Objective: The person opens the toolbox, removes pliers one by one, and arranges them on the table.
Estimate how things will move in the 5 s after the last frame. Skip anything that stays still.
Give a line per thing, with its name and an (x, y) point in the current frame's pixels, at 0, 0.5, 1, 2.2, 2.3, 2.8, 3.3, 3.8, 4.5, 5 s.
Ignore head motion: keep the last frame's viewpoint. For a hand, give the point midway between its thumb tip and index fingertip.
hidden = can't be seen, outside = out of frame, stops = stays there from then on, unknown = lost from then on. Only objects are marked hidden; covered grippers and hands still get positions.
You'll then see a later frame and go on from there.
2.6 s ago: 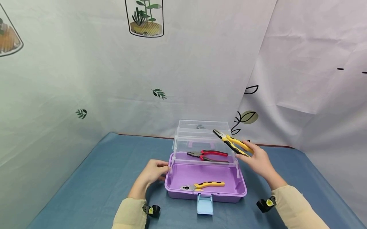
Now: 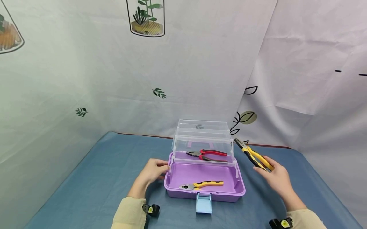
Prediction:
yellow and black pliers: (252, 155) (254, 158) (257, 162) (258, 170) (258, 170) (257, 171) (256, 171) (254, 171) stops
right hand: (258, 163) (261, 167) (264, 170) (266, 178) (266, 178) (263, 183) (262, 189) (260, 190) stops

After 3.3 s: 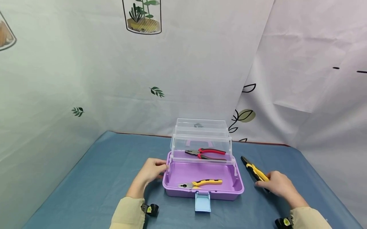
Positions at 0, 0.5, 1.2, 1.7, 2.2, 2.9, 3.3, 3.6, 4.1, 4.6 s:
yellow and black pliers: (255, 171) (253, 171) (251, 170) (250, 170) (250, 171) (248, 172) stops
right hand: (260, 187) (259, 188) (257, 190) (257, 191) (257, 191) (256, 187) (253, 175) (248, 170) (241, 165) (233, 159)

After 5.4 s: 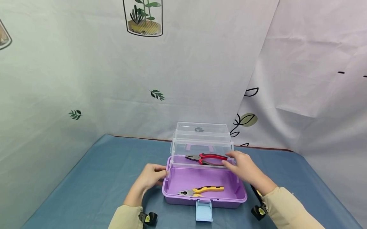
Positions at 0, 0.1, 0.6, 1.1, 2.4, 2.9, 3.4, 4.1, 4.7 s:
right hand: (223, 160) (221, 159) (216, 159) (213, 159) (213, 162) (213, 163) (213, 160) (216, 163) (215, 162)

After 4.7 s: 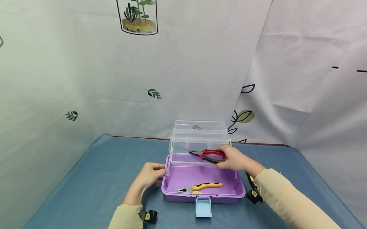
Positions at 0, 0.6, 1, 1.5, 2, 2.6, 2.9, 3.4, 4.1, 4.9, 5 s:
red and black pliers: (207, 155) (208, 154) (213, 151) (219, 152) (225, 155) (231, 157) (236, 157) (241, 158) (247, 161) (254, 162) (255, 163)
right hand: (213, 160) (215, 160) (219, 156) (226, 158) (232, 161) (238, 164) (242, 165) (247, 166) (253, 169) (259, 171) (260, 172)

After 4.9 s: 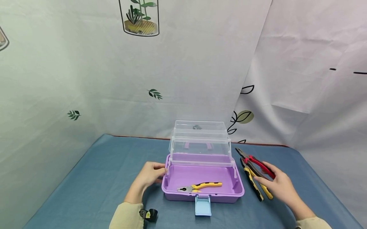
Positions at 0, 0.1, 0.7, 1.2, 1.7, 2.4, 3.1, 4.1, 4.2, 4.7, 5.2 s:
red and black pliers: (253, 162) (254, 163) (259, 164) (262, 165) (265, 166) (267, 167) (266, 168) (265, 170) stops
right hand: (258, 171) (259, 171) (264, 174) (267, 174) (270, 176) (272, 176) (272, 176) (270, 177) (270, 177) stops

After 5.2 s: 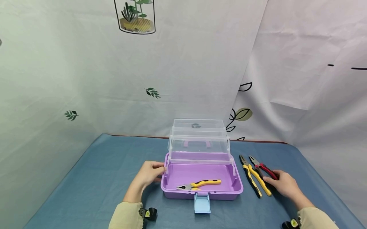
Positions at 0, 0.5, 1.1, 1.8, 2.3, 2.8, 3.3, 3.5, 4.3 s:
right hand: (267, 177) (267, 179) (266, 177) (265, 174) (261, 171) (255, 170) (250, 169) (248, 168) (239, 169)

